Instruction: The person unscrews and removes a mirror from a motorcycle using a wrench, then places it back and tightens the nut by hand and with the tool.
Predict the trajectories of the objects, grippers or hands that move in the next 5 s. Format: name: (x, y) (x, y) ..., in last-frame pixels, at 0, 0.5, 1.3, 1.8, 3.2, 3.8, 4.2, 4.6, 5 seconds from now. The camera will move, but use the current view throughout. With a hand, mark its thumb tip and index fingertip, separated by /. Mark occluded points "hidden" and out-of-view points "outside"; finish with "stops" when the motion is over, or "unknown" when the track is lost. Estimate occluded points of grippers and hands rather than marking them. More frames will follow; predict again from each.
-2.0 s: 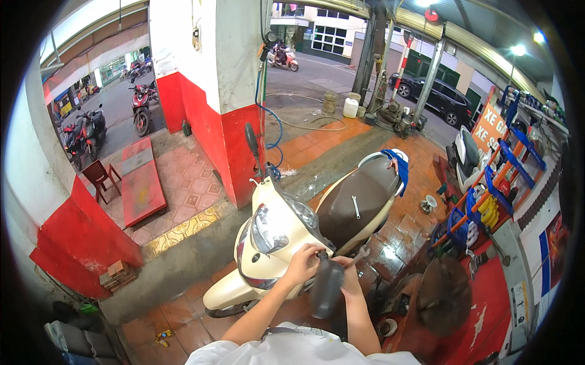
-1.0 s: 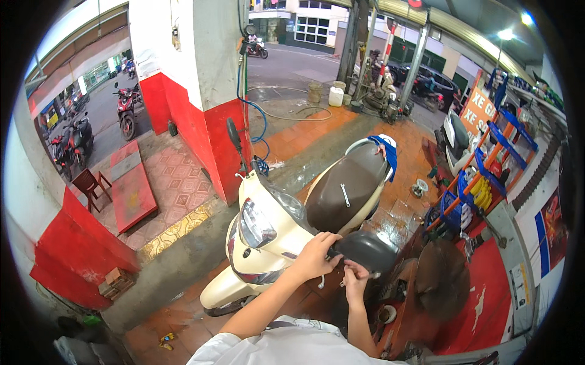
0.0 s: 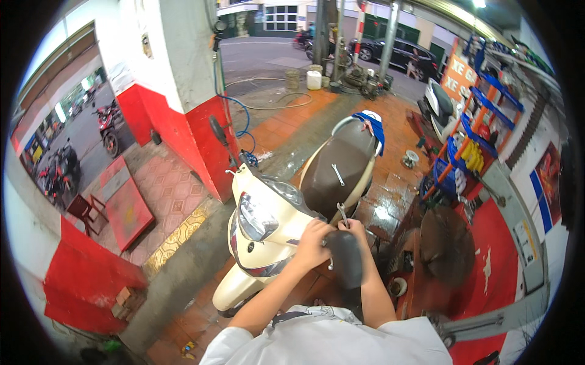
black rear-view mirror: (345, 258) (334, 170) (279, 192) (354, 247) (374, 207) (342, 174) (282, 234) (378, 203) (375, 225)
large silver wrench: (345, 218) (335, 213) (325, 217) (329, 218) (330, 220) (326, 219) (320, 222) (327, 220) (324, 225)
left hand: (331, 244)/(333, 233) (329, 202)/(319, 198) (279, 198)/(267, 200) (331, 227)/(324, 226) (343, 215)/(331, 205) (324, 197)/(312, 191) (278, 221)/(273, 218) (338, 212)/(331, 206) (328, 223)/(327, 215)
right hand: (340, 224)/(341, 226) (330, 223)/(334, 226) (324, 225)/(325, 226) (328, 227)/(328, 226) (327, 227)/(327, 225) (326, 228)/(326, 226) (321, 230)/(323, 229) stops

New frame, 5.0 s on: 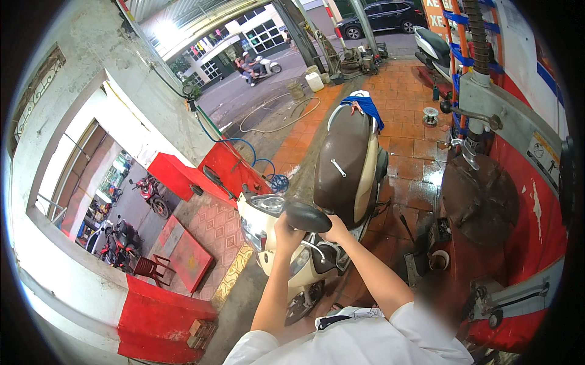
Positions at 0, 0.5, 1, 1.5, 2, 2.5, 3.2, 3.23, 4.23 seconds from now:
large silver wrench: (318, 223) (314, 230) (310, 237) (305, 237) (302, 240) (308, 241) (309, 241) (308, 241) (368, 278)
left hand: (304, 222)/(299, 215) (288, 233)/(286, 221) (298, 250)/(303, 244) (308, 239)/(331, 238) (315, 239)/(314, 251) (324, 240)/(316, 253) (319, 240)/(322, 249) (319, 241)/(324, 249) (287, 244)/(282, 233)
right hand: (318, 230)/(320, 226) (322, 227)/(321, 223) (311, 240)/(310, 236) (310, 236)/(315, 234) (337, 236)/(335, 224) (338, 230)/(338, 215) (324, 250)/(325, 245) (323, 251)/(325, 246) (362, 275)/(366, 281)

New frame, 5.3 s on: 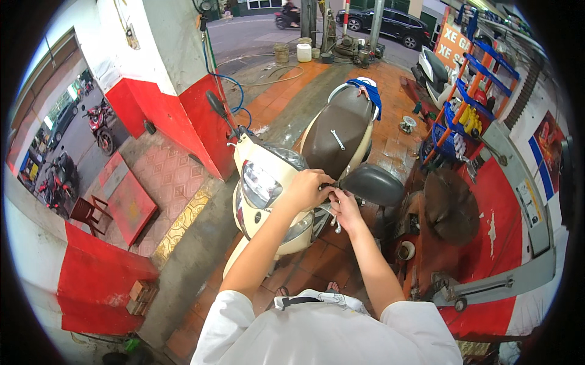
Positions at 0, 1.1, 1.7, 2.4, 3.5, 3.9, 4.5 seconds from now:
large silver wrench: (336, 214) (335, 180) (337, 180) (319, 171) (317, 171) (303, 145) (254, 119)
left hand: (332, 191)/(332, 183) (330, 192)/(324, 186) (326, 192)/(323, 186) (325, 192)/(321, 187) (304, 194)/(300, 190) (246, 149)/(238, 153) (243, 136)/(239, 139)
right hand: (335, 188)/(333, 187) (327, 180)/(325, 181) (327, 184)/(325, 184) (317, 182)/(316, 185) (318, 178)/(317, 181) (311, 152)/(306, 153) (254, 126)/(255, 126)

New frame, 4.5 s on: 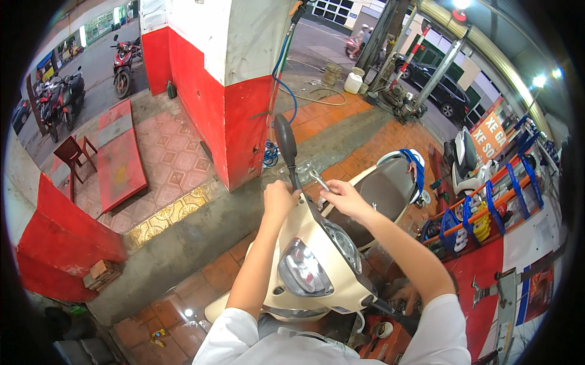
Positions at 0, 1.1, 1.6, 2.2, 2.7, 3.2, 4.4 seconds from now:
large silver wrench: (322, 182) (309, 187) (332, 202) (364, 317) outside outside outside
left hand: (296, 193)/(288, 192) (297, 201)/(292, 197) (296, 201)/(289, 199) (376, 297)/(378, 305) outside outside outside
right hand: (319, 194)/(318, 191) (303, 203)/(304, 200) (333, 214)/(329, 209) (361, 335)/(349, 340) outside outside outside

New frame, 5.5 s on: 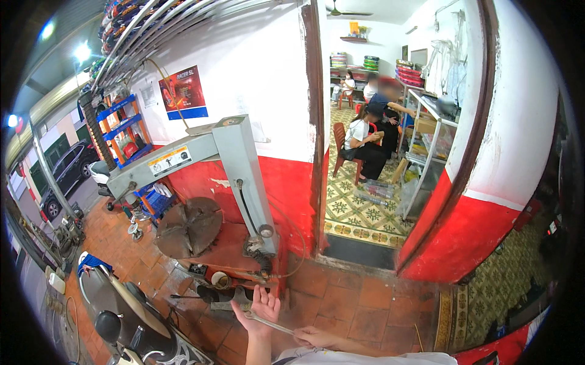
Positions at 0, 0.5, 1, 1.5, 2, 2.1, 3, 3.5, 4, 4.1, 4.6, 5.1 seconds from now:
large silver wrench: (272, 325) (275, 323) (269, 327) (274, 325) (284, 326) (284, 327) (244, 354) outside outside outside outside (187, 360)
left hand: (230, 301)/(255, 287) (229, 309)/(254, 295) (223, 312)/(250, 296) (224, 316)/(247, 301) (229, 318)/(256, 304) (228, 318)/(254, 305) (194, 343)/(211, 329) outside outside outside outside outside/(166, 358)
right hand: (294, 334)/(298, 344) (294, 335)/(297, 343) (291, 339)/(294, 347) (292, 336)/(292, 343) (296, 341)/(299, 348) (296, 343)/(299, 350) (263, 360)/outside outside outside outside outside (194, 355)/(194, 361)

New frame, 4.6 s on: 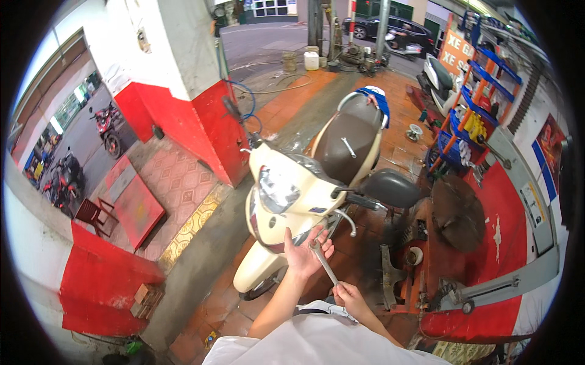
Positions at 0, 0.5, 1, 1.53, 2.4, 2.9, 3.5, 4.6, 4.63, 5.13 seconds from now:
large silver wrench: (325, 265) (358, 269) (326, 290) (306, 339) (262, 284) (221, 247) (183, 204) (326, 290) (323, 289) (262, 255)
left hand: (287, 228)/(320, 225) (340, 242)/(351, 241) (286, 270)/(290, 259) (268, 337)/(275, 325) (245, 328)/(253, 318) (238, 313)/(245, 302) (213, 288)/(222, 280) unknown
right hand: (336, 286)/(334, 296) (365, 275)/(356, 274) (351, 299)/(345, 293) (334, 336)/(327, 322) (296, 250)/(250, 256) (267, 282)/(258, 273) (211, 216)/(197, 193) (300, 245)/(306, 225) (296, 246)/(304, 227) (268, 269)/(261, 246)

